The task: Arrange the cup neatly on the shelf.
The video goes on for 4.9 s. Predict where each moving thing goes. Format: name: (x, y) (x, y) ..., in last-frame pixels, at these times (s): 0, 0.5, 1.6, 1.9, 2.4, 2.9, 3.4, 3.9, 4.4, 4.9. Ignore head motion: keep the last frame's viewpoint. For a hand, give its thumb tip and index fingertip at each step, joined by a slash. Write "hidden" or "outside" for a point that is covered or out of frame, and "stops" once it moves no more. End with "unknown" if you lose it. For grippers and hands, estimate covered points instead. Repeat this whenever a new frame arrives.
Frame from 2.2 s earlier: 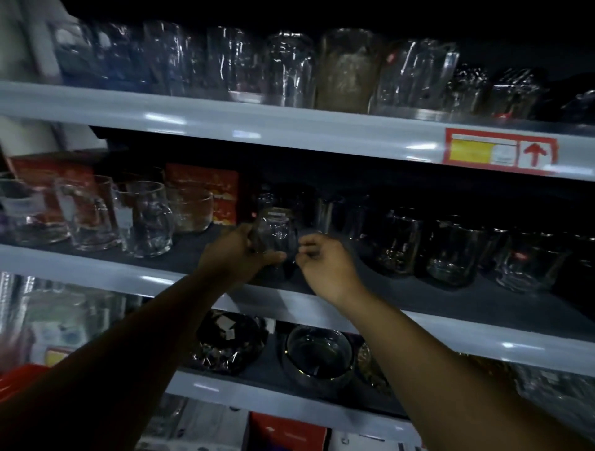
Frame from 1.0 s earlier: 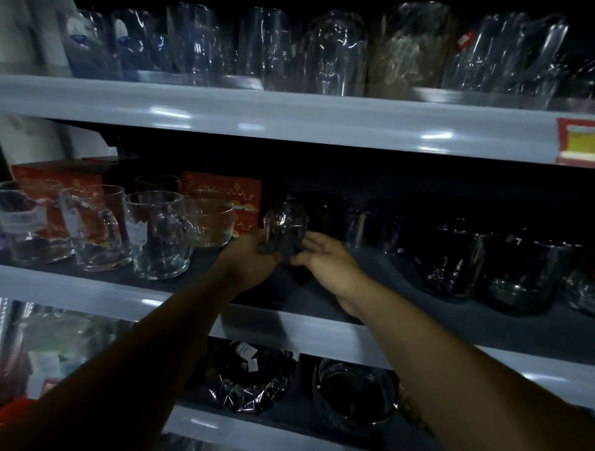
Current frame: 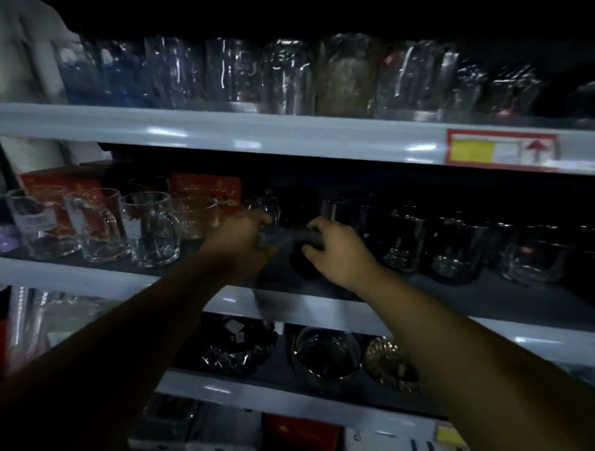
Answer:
clear mug with red sticker: (534, 256) hidden (524, 274) (453, 261) (258, 240) (250, 234) stops
left hand: (276, 244)/(271, 221) (459, 269)/(460, 253) outside/(552, 260) (519, 285)/(473, 259) (275, 258)/(260, 244) (255, 250)/(243, 240) (247, 241)/(226, 223) (405, 277)/(391, 240) outside outside/(582, 269)
right hand: (306, 244)/(308, 230) (512, 275)/(512, 254) outside (553, 243)/(544, 232) (277, 243)/(273, 243) (264, 239)/(265, 229) (289, 239)/(292, 230) (490, 284)/(484, 254) outside outside

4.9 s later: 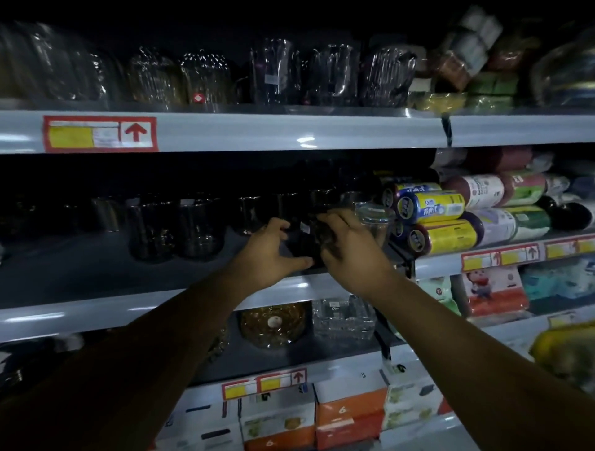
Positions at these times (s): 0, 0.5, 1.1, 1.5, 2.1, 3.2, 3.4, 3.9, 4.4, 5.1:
dark glass with white label: (311, 237) (301, 239) (137, 237) (17, 253) (1, 246) (36, 228) (38, 225) (44, 223) (46, 223) (35, 227)
left hand: (312, 261)/(291, 226) (318, 243)/(294, 225) (158, 251)/(141, 232) (25, 254)/(23, 250) outside outside outside outside outside (52, 299)/(55, 277)
right hand: (329, 247)/(322, 216) (327, 239)/(328, 222) (119, 283)/(138, 248) (17, 284)/(35, 266) (9, 264)/(17, 252) (18, 243)/(55, 229) (21, 240)/(58, 229) (30, 243)/(65, 229) (30, 243)/(67, 231) (131, 273)/(140, 239)

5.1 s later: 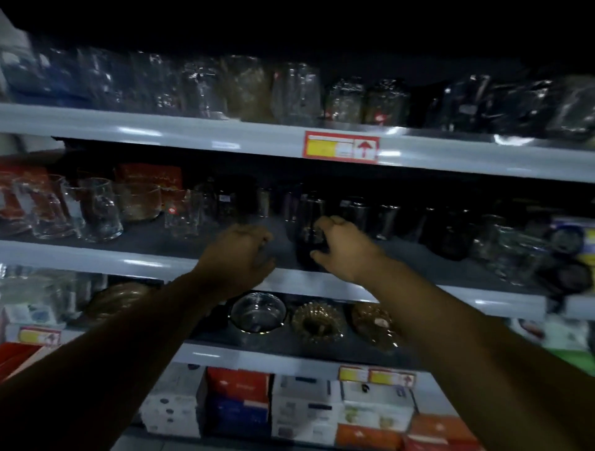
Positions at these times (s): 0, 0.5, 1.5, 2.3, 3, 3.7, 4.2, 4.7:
clear glass with ridged base: (521, 258) (494, 248) (470, 239) (269, 237) (266, 218) (263, 211) (265, 208) (260, 208)
left hand: (276, 261)/(267, 246) (427, 260)/(422, 237) (477, 266)/(451, 234) (268, 261)/(261, 234) (223, 237)/(218, 246) (227, 239)/(218, 247) (227, 240)/(219, 248) (228, 244)/(227, 244)
right hand: (313, 253)/(317, 228) (501, 266)/(509, 251) (499, 225)/(519, 222) (259, 236)/(270, 236) (247, 217)/(267, 208) (249, 223)/(264, 220) (257, 219)/(272, 217) (252, 227)/(264, 220)

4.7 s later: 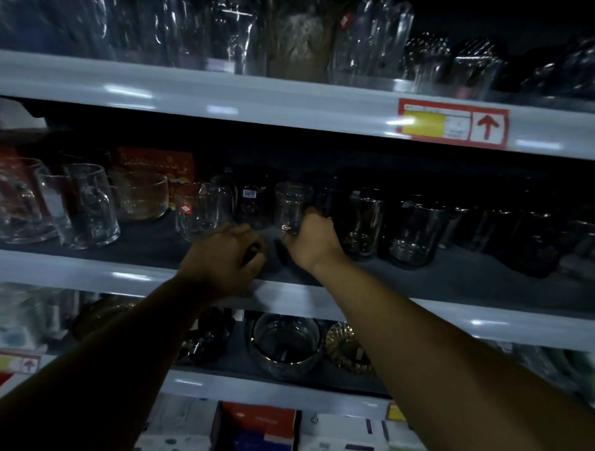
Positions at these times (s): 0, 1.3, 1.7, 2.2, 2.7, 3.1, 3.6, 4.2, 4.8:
smoky brown tumbler: hidden (582, 250) (580, 260) (560, 266) (573, 268) (340, 268) (203, 240) (245, 228) (245, 225)
clear tumbler: hidden outside outside outside outside (490, 283) (302, 234) (293, 234) (292, 229)
left hand: (263, 255)/(258, 253) (569, 261)/(563, 217) (576, 259)/(556, 248) (591, 282)/(528, 244) outside/(549, 248) (366, 263)/(349, 256) (242, 245)/(209, 210) (269, 238)/(241, 210) (259, 249)/(231, 219)
right hand: (287, 232)/(302, 223) outside outside (589, 282)/outside outside (448, 281)/(451, 259) (280, 238)/(312, 230) (277, 238)/(305, 218) (274, 241)/(299, 227)

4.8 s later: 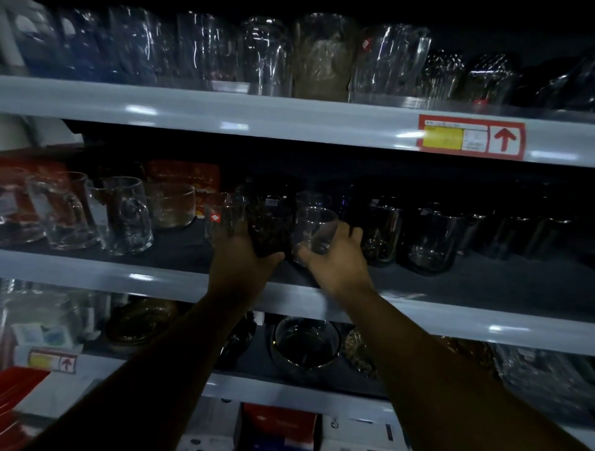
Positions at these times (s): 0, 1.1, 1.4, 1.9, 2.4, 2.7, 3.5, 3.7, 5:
smoky gray glass mug: (380, 232) (380, 232) (380, 232) (380, 232) (385, 227) (392, 227) (529, 234) (529, 234) hidden
smoky gray glass mug: (433, 240) (433, 240) (433, 240) (433, 240) (434, 233) (438, 234) (451, 234) (451, 234) hidden
left hand: (284, 255)/(256, 227) (272, 243)/(254, 233) (270, 239)/(259, 239) (351, 261)/(340, 240) (399, 248)/(365, 226) (404, 250)/(373, 226) (323, 264)/(307, 217) (188, 221)/(184, 187) outside
right hand: (298, 248)/(321, 234) (304, 241)/(331, 231) (306, 239)/(330, 231) (391, 252)/(401, 236) (419, 251)/(448, 236) (429, 251)/(452, 238) (391, 257)/(390, 218) (237, 221)/(243, 183) outside

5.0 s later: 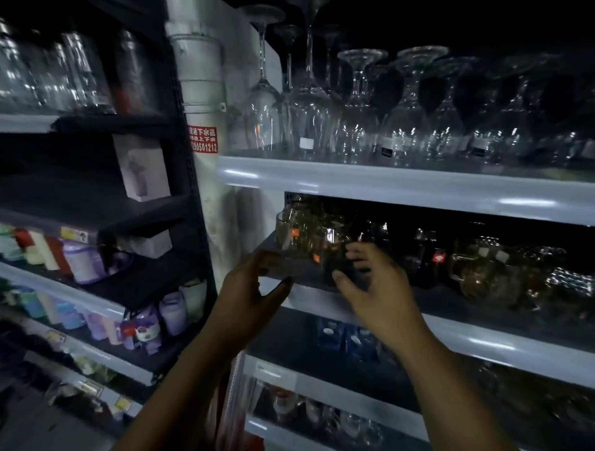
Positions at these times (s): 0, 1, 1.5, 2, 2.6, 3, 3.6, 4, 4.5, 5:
amber glass with orange sticker: (294, 232) (280, 237) (262, 236) (263, 229) (279, 236) (283, 238) stops
amber glass with orange sticker: (329, 245) (329, 245) (329, 245) (327, 244) (324, 243) (321, 241) (323, 242) (317, 242) (323, 231) (323, 231)
dark glass with red sticker: (375, 237) (375, 237) (375, 237) (375, 237) (375, 237) (375, 237) (375, 237) (375, 237) (372, 243) (375, 251)
left hand: (290, 280)/(285, 262) (291, 249)/(281, 231) (267, 264)/(267, 212) (263, 232)/(261, 207) (286, 245)/(283, 210) (281, 255)/(275, 234) (286, 248)/(284, 231) (274, 240)/(263, 221) (337, 263)/(337, 245) (355, 264)/(341, 236)
right hand: (334, 273)/(344, 246) (304, 248)/(311, 232) (253, 235)/(273, 217) (278, 224)/(292, 223) (311, 250)/(326, 223) (311, 248)/(340, 222) (314, 250)/(346, 233) (322, 253)/(344, 234) (361, 250)/(380, 228) (377, 255)/(388, 261)

